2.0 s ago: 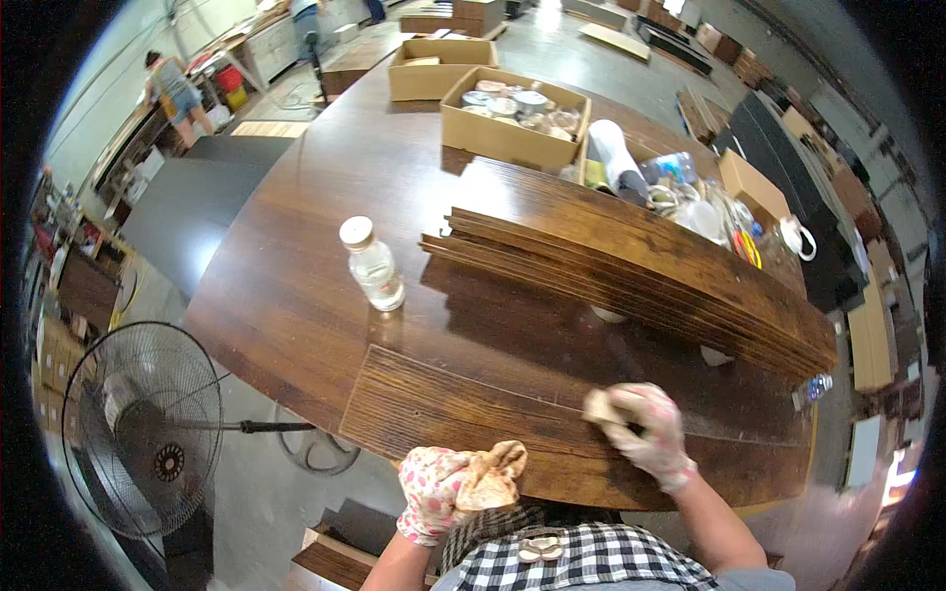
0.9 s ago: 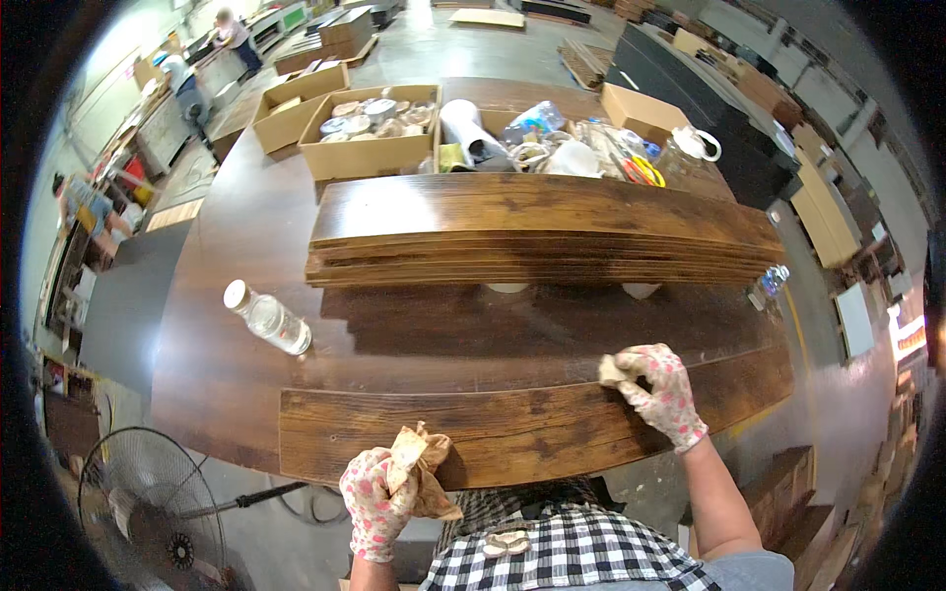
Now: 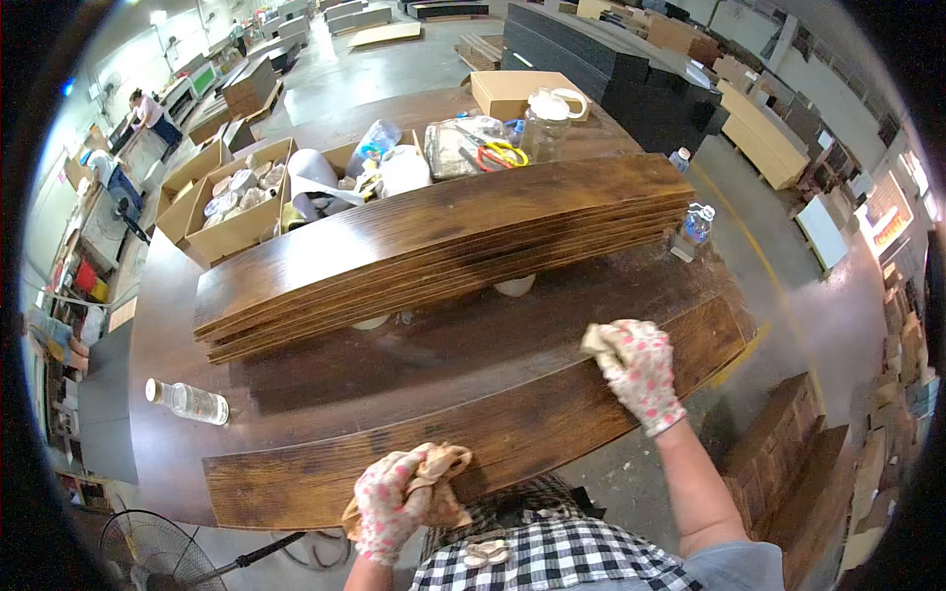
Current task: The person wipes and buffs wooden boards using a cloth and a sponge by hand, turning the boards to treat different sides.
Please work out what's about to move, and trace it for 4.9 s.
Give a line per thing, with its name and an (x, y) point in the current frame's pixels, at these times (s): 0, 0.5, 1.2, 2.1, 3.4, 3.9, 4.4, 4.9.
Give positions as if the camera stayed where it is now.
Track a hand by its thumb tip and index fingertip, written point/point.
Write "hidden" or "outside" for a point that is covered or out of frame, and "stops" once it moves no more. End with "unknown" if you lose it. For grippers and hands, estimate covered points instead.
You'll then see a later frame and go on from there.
stained tan cloth: (435, 482) (573, 432) (594, 413) (607, 390) (673, 336) (700, 301) (672, 319) (390, 413)
small beige sponge: (594, 341) (622, 325) (709, 289) (711, 301) (746, 386) (683, 382) (678, 370) (687, 353)
left hand: (428, 478)/(424, 452) (566, 430)/(564, 402) (587, 409)/(590, 383) (602, 383)/(603, 361) (710, 385)/(726, 367) (701, 311)/(700, 294) (665, 335)/(674, 307) (394, 440)/(378, 395)
right hand: (600, 346)/(603, 338) (630, 335)/(628, 336) (712, 296)/(707, 301) (712, 314)/(715, 294) (749, 398)/(750, 381) (691, 387)/(678, 372) (690, 380)/(676, 358) (698, 358)/(691, 340)

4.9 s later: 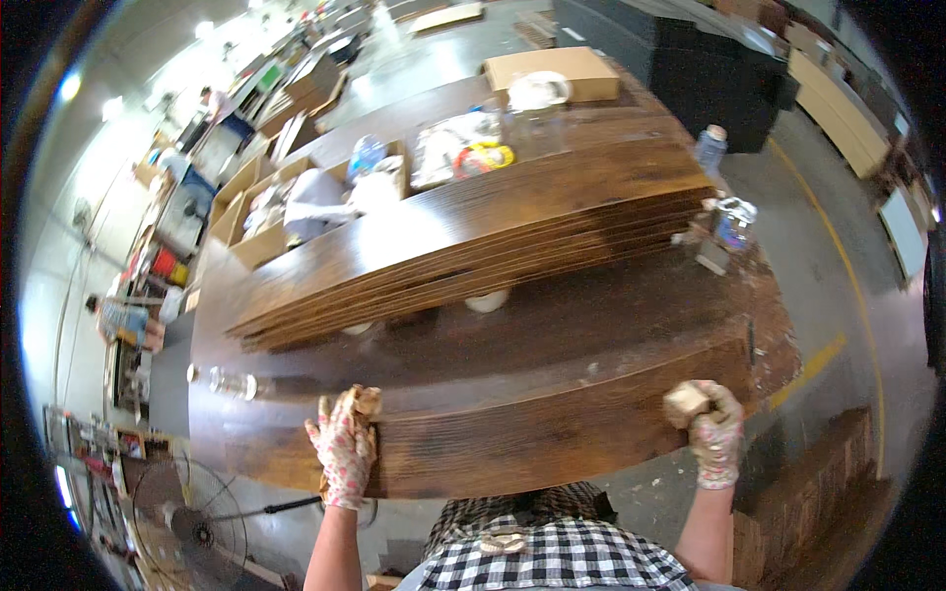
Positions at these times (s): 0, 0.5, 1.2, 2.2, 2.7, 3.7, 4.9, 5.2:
stained tan cloth: (362, 409) (236, 405) (276, 491) (276, 484) (299, 493) (537, 459) (492, 443) (496, 443)
small beige sponge: (684, 403) (513, 439) (257, 475) (329, 489) (429, 483) (759, 404) (720, 390) (678, 446)
left hand: (364, 432)/(352, 393) (239, 420)/(235, 411) (270, 487)/(276, 481) (265, 493)/(273, 464) (285, 505)/(302, 464) (534, 468)/(520, 430) (482, 464)/(483, 426) (482, 467)/(479, 426)
right hand: (697, 412)/(692, 388) (509, 451)/(525, 427) (269, 483)/(250, 470) (341, 500)/(324, 488) (438, 497)/(430, 486) (755, 421)/(771, 400) (714, 413)/(737, 385) (672, 465)/(694, 445)

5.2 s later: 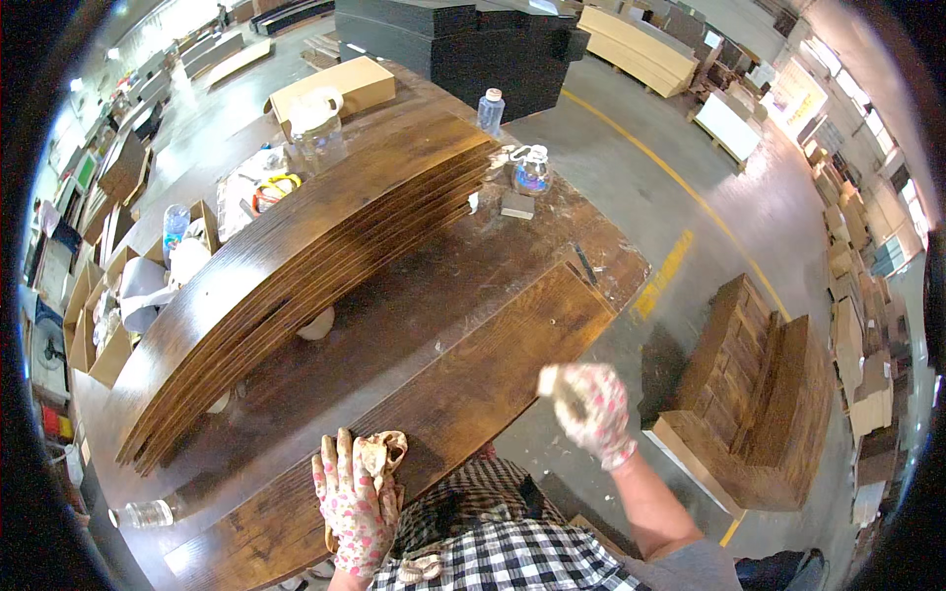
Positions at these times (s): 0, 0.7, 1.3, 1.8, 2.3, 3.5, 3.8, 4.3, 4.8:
stained tan cloth: (381, 458) (410, 435) (497, 383) (332, 495) (173, 569) (514, 368) (540, 344) (542, 333) (488, 382)
small beige sponge: (551, 381) (624, 271) (632, 317) (589, 271) (605, 251) (583, 266) (577, 273) (579, 271) (584, 270)
long dark wooden board: (429, 423) (429, 423) (429, 423) (429, 423) (378, 469) (393, 450) stops
left hand: (383, 486)/(357, 449) (409, 466)/(400, 421) (571, 372)/(587, 332) (361, 522)/(313, 493) (185, 578)/(167, 567) (499, 399)/(501, 362) (526, 367)/(529, 324) (533, 365)/(538, 321) (482, 419)/(468, 379)
right hand: (557, 400)/(565, 373) (624, 282)/(636, 263) (632, 328)/(641, 306) (598, 268)/(608, 252) (604, 246)/(612, 236) (597, 275)/(602, 255) (586, 285)/(597, 259) (588, 285)/(598, 257) (601, 273)/(604, 252)

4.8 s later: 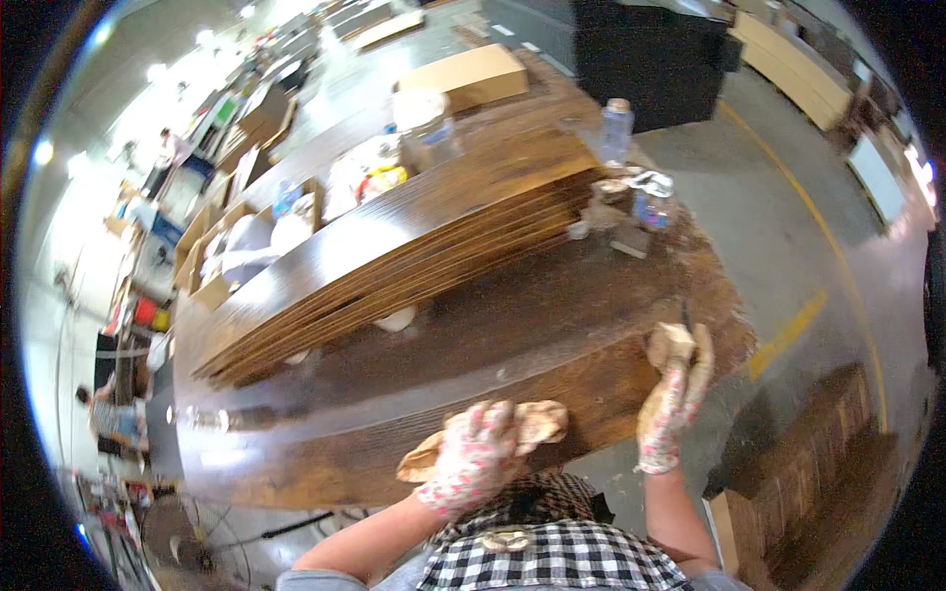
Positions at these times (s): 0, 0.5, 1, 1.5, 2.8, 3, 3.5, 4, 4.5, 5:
stained tan cloth: (532, 426) (406, 440) (380, 442) (366, 472) (381, 471) (389, 450) (262, 449) (213, 459) (222, 455) (207, 456)
small beige sponge: (670, 344) (673, 338) (533, 374) (543, 368) (532, 379) (543, 373) (550, 352) (694, 289) (650, 280) (592, 271)
long dark wooden board: (443, 436) (443, 436) (443, 436) (443, 436) (443, 436) (443, 436) (443, 436) (398, 461) (399, 457) (364, 462)
left hand: (512, 458)/(512, 417) (417, 480)/(401, 447) (384, 472)/(369, 441) (362, 494)/(359, 460) (443, 467)/(442, 430) (391, 481)/(369, 433) (289, 472)/(261, 441) (218, 467)/(205, 457) (226, 459)/(219, 456) (208, 455)/(212, 453)
right hand: (683, 356)/(701, 327) (683, 350)/(701, 316) (536, 390)/(563, 348) (544, 380)/(578, 343) (528, 396)/(558, 352) (546, 388)/(573, 344) (544, 368)/(585, 319) (690, 290)/(719, 268) (736, 263)/(772, 254) (781, 251)/(783, 241)

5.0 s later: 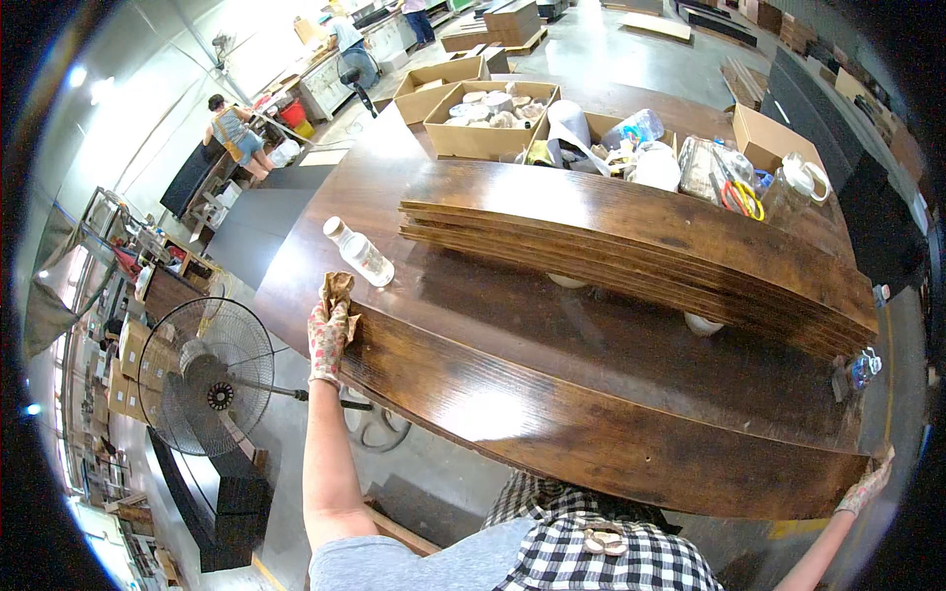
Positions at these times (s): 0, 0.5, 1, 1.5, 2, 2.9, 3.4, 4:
stained tan cloth: (338, 300) (410, 334) (438, 346) (443, 374) (338, 317) (346, 311) (298, 330) (292, 317)
small beige sponge: (841, 393) (832, 361) (739, 353) (736, 352) (739, 352) (863, 455) (870, 468) (877, 481)
long dark wooden board: (579, 431) (566, 429) (566, 429) (566, 429) (566, 429) (635, 445) (597, 454) (583, 460)
left hand: (342, 300)/(345, 300) (410, 350)/(407, 330) (440, 373)/(440, 344) (522, 395)/(531, 361) (338, 326)/(333, 312) (352, 311)/(346, 310) (289, 329)/(293, 315) (289, 318)/(292, 304)
right hand: (892, 451)/(890, 447) (839, 371)/(857, 348) (750, 355)/(771, 328) (745, 352)/(767, 326) (751, 351)/(772, 327) (876, 448)/(880, 455) (871, 491)/(870, 475) (880, 482)/(882, 462)

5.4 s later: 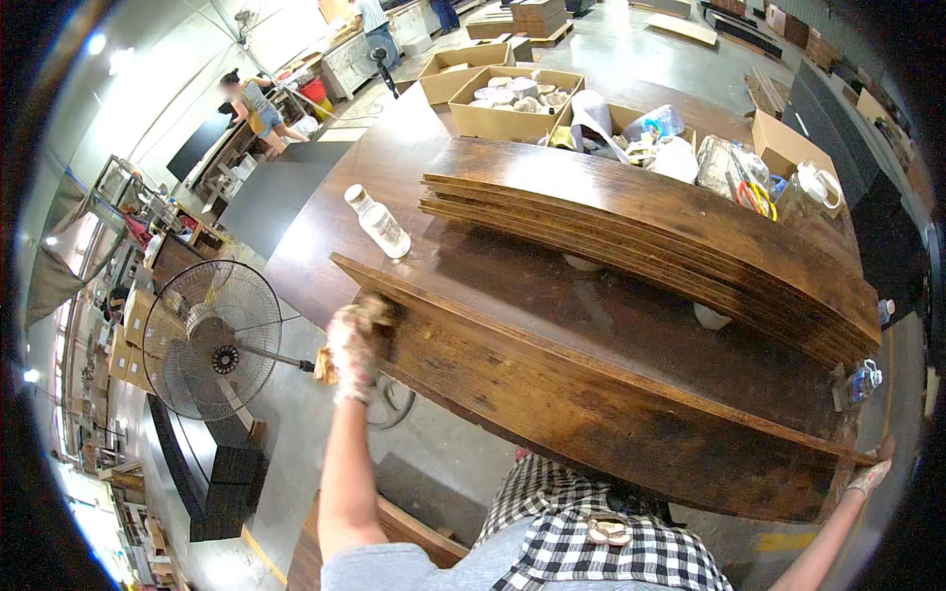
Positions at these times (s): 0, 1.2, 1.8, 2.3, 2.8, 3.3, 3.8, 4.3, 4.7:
stained tan cloth: (370, 318) (749, 502) (693, 528) (645, 497) (527, 444) (331, 293) (372, 346) (380, 338) (381, 340)
small beige sponge: hidden (870, 450) (840, 506) (788, 415) (790, 410) (802, 410) (802, 408) (497, 363) (509, 363)
long dark wooden board: (584, 399) (616, 419) (582, 438) (570, 416) stops
left hand: (364, 330)/(358, 319) (743, 543)/(755, 549) (697, 525)/(705, 519) (656, 510)/(666, 491) (525, 452)/(550, 416) (334, 308)/(337, 292) (374, 359)/(364, 339) (382, 361)/(367, 327) (382, 372)/(369, 334)
right hand: (888, 446)/(886, 433) (879, 467)/(872, 450) (846, 518)/(847, 498) (807, 421)/(809, 392) (808, 407)/(810, 389) (818, 412)/(823, 395) (818, 412)/(821, 394) (514, 356)/(505, 324) (526, 357)/(520, 321)

